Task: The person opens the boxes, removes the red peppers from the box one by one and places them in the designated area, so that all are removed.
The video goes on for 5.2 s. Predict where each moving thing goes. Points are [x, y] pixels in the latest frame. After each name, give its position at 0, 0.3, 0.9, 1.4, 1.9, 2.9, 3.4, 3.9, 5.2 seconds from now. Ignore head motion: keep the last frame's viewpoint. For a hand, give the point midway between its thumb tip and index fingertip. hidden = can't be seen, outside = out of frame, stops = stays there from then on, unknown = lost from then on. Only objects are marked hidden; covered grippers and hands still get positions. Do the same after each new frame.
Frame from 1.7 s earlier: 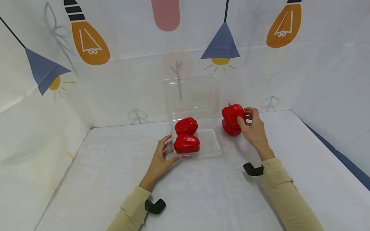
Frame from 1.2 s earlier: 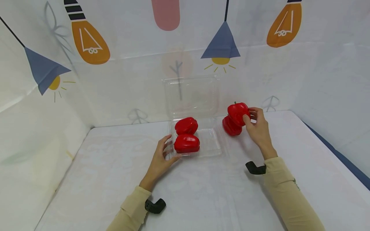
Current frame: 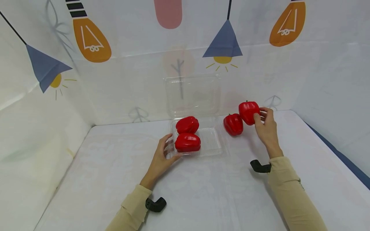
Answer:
red bell pepper: [249, 112] [250, 114] [251, 116] [251, 119] [251, 121] stops
right hand: [262, 110] [263, 112] [264, 114] [264, 116] [264, 119] [265, 121] [264, 121] [264, 121] [271, 110]

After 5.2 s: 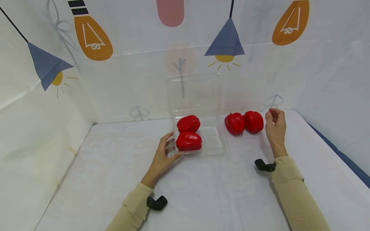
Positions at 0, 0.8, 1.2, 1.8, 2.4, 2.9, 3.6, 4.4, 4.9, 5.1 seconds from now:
right hand: [273, 110] [259, 109] [249, 111] [236, 117] [224, 123] [213, 130] [198, 141] [194, 143] [195, 140] [195, 139]

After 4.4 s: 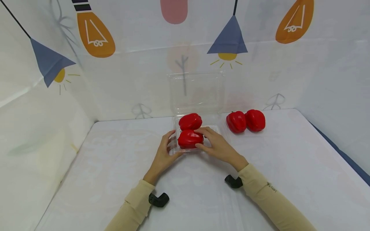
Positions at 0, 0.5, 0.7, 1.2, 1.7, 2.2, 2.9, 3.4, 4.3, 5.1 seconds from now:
red bell pepper: [191, 139] [191, 138] [191, 138] [192, 137] [192, 137] [195, 136] [197, 136] [200, 135] [210, 129] [219, 130]
right hand: [196, 141] [197, 138] [197, 137] [199, 135] [199, 136] [201, 136] [204, 135] [206, 134] [215, 130] [224, 130]

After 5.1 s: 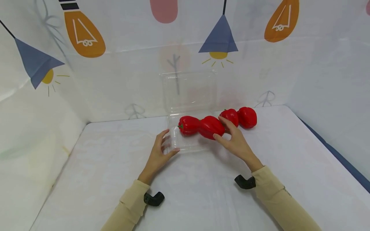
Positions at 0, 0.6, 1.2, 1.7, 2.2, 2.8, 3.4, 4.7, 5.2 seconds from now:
red bell pepper: [212, 128] [218, 127] [225, 127] [230, 127] [235, 129] [237, 131] [238, 134] stops
right hand: [217, 128] [225, 128] [232, 128] [238, 130] [242, 132] [244, 134] [245, 135] stops

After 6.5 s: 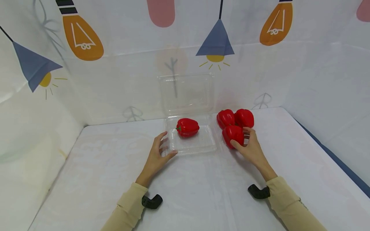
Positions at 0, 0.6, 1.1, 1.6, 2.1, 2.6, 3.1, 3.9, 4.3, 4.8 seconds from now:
right hand: [240, 136] [241, 131] [235, 131] [224, 132] [211, 132] [204, 134] [195, 135] [187, 128] [183, 128] [183, 129]

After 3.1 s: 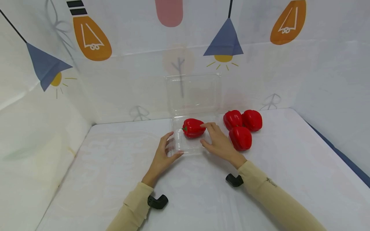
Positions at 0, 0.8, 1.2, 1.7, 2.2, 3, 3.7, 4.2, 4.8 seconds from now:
red bell pepper: [194, 128] [192, 128] [192, 128] [192, 129] [192, 128] [201, 126] [206, 126] [210, 126] [215, 126]
right hand: [202, 136] [193, 129] [189, 128] [189, 129] [191, 129] [200, 126] [206, 124] [211, 123] [218, 122]

